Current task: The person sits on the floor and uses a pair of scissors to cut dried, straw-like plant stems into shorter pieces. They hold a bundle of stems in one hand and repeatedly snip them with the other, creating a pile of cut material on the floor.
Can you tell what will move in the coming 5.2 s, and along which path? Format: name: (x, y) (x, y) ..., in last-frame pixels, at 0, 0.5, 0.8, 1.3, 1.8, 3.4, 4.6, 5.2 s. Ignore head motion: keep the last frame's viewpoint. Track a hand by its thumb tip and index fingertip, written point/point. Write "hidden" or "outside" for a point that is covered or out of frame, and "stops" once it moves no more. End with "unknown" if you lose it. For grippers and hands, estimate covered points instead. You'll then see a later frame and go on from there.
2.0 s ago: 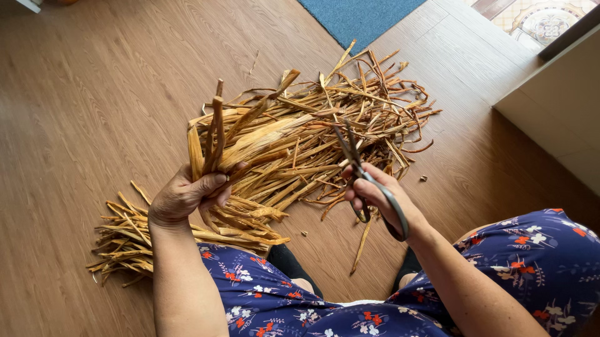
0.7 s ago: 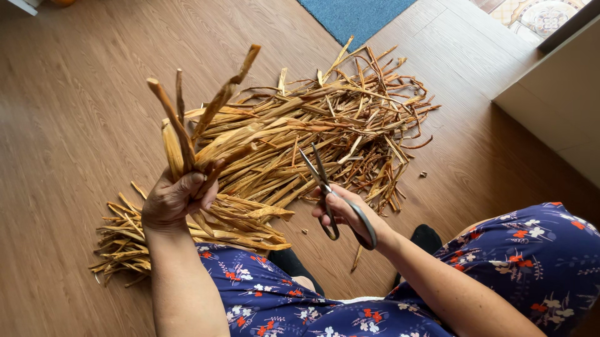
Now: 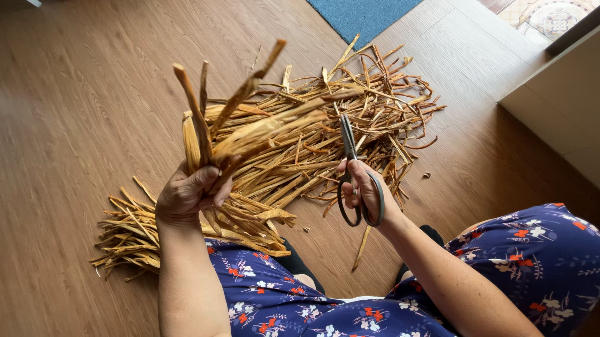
black-handled metal scissors: (352, 156) (322, 171) (343, 148) (322, 173) (440, 127) hidden (388, 120) (373, 123)
bundle of dried stems: (211, 165) (245, 172) (266, 169) (289, 134) (396, 132) (185, 267) hidden hidden
left hand: (210, 169)/(232, 159) (245, 179)/(271, 170) (267, 166)/(287, 166) (287, 119)/(304, 104) (381, 196)/(380, 150) (204, 260)/(183, 280) (230, 152)/(223, 143) (240, 173)/(232, 158)
right hand: (355, 160)/(341, 171) (333, 170)/(310, 180) (350, 156)/(334, 161) (300, 203)/(310, 162) (418, 107)/(416, 103) unknown

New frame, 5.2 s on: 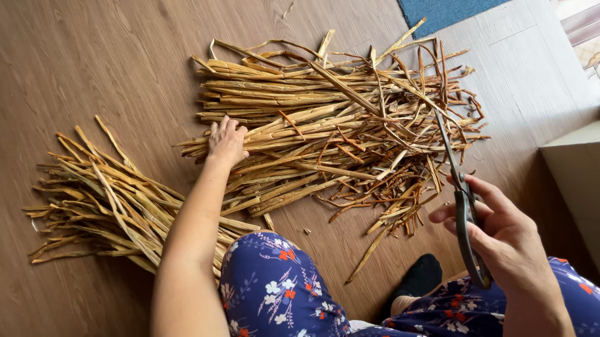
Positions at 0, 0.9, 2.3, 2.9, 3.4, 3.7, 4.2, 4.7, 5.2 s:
black-handled metal scissors: (459, 184) (481, 180) (508, 262) (456, 252) (592, 218) (593, 212) (561, 222) (470, 221) (468, 223)
bundle of dried stems: (277, 133) (107, 75) (357, 159) (430, 209) (476, 234) (391, 201) (366, 200) (362, 198) (353, 209)
left hand: (249, 157)/(243, 136) (112, 104)/(92, 80) (355, 127)/(375, 135) (424, 186)/(444, 195) (453, 283)/(467, 180) (418, 238)/(418, 195) (383, 226)/(385, 196) (398, 216)/(376, 182) (380, 207)/(368, 204)
right hand: (458, 219)/(458, 179) (473, 209)/(478, 167) (456, 303)/(474, 210) (408, 259)/(459, 220) (529, 240)/(523, 209) (562, 222)/(563, 181) (510, 236)/(533, 190) (443, 252)/(460, 208) (442, 249)/(456, 210)

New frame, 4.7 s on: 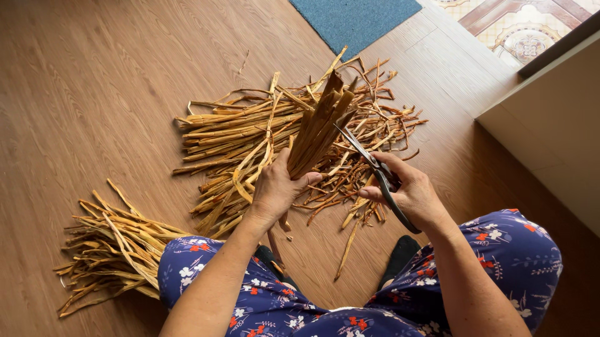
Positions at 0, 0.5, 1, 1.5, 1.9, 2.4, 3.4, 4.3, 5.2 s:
black-handled metal scissors: (376, 166) (375, 168) (380, 170) (391, 162) (391, 166) (400, 166) (385, 168) (407, 158) (427, 149)
bundle of dried stems: (294, 168) (281, 172) (278, 174) (286, 182) (287, 181) (265, 179) (282, 187) (294, 175) (316, 188)
left hand: (322, 174)/(303, 156) (297, 164)/(295, 168) (298, 168)/(294, 173) (309, 188)/(308, 184) (309, 191)/(304, 191) (284, 184)/(285, 180) (301, 204)/(307, 189) (321, 187)/(317, 177) (336, 203)/(335, 176)
right hand: (362, 192)/(371, 160) (361, 191)/(366, 161) (365, 189)/(368, 168) (371, 185)/(377, 152) (374, 187)/(377, 165) (382, 179)/(384, 160) (366, 192)/(375, 155) (369, 180)/(381, 157) (393, 152)/(415, 140)

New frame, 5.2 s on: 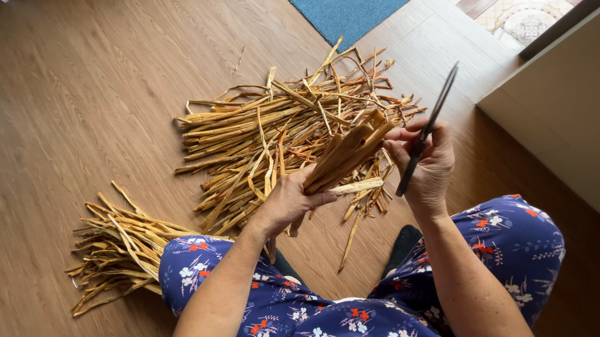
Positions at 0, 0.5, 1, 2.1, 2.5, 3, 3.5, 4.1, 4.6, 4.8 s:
black-handled metal scissors: (423, 138) (386, 150) (417, 138) (364, 166) (376, 160) (393, 161) (384, 163) (376, 163) (372, 167) (372, 167)
bundle of dried stems: (313, 183) (301, 173) (295, 169) (296, 166) (295, 166) (283, 173) (283, 178) (282, 180) stops
left hand: (334, 197)/(332, 170) (320, 178)/(310, 151) (308, 176)/(302, 146) (296, 171)/(299, 136) (299, 175)/(295, 136) (305, 172)/(299, 156) (294, 159)/(303, 167) (301, 173)/(304, 169) (299, 166)/(311, 175) (295, 165)/(304, 159)
right hand: (389, 143)/(410, 129) (376, 168)/(381, 138) (391, 155)/(400, 127) (349, 189)/(361, 168) (360, 178)/(366, 158) (376, 184)/(378, 160) (368, 186)/(372, 163) (361, 187)/(371, 160) (358, 189)/(364, 169) (360, 190)/(365, 172)

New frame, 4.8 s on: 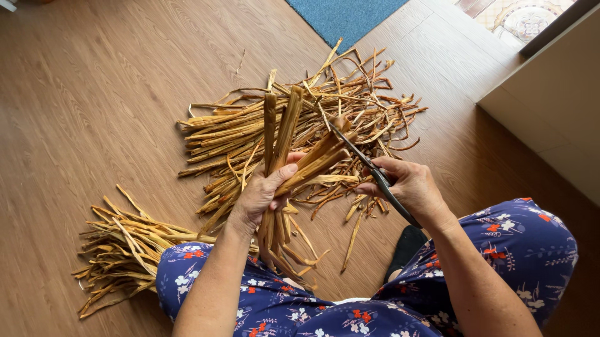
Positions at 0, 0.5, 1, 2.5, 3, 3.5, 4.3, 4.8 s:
black-handled metal scissors: (371, 167) (379, 160) (379, 166) (367, 163) (407, 139) (399, 130) (379, 152) (367, 151)
bundle of dried stems: (278, 185) (281, 187) (283, 186) (289, 191) (277, 188) (300, 190) (295, 183) (292, 183)
left hand: (294, 166)/(303, 160) (297, 168)/(304, 185) (298, 166)/(304, 172) (310, 207)/(311, 191) (301, 197)/(302, 183) (321, 204)/(326, 189) (315, 191)/(313, 160) (315, 187)/(314, 169)
right hand: (360, 189)/(365, 172) (362, 181)/(371, 158) (365, 189)/(374, 161) (361, 189)/(365, 149) (384, 158)/(390, 127) (368, 156)/(381, 125) (364, 178)/(366, 140) (360, 174)/(364, 138)

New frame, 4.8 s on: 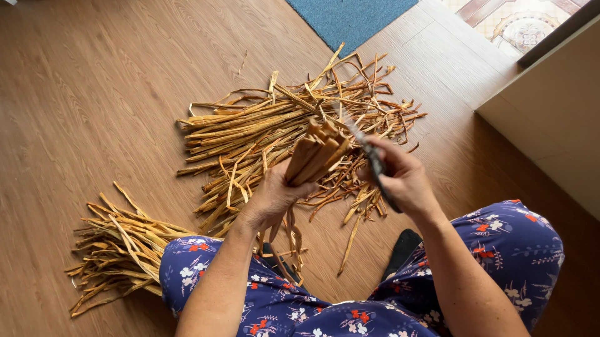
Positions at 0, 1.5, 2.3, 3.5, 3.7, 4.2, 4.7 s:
black-handled metal scissors: (369, 153) (391, 200) (392, 153) (351, 181) (346, 176) (345, 177) (345, 183)
bundle of dried stems: (294, 182) (301, 174) (232, 157) (263, 172) (265, 169) (275, 171) (273, 171)
left hand: (317, 186)/(316, 169) (269, 109)/(276, 115) (197, 102)/(211, 101) (276, 142)/(292, 145) (277, 142)/(291, 155) (290, 148)/(292, 162) (285, 147)/(288, 164)
right hand: (362, 175)/(366, 140) (398, 203)/(370, 191) (373, 197)/(380, 146) (343, 205)/(343, 172) (336, 204)/(342, 170) stops

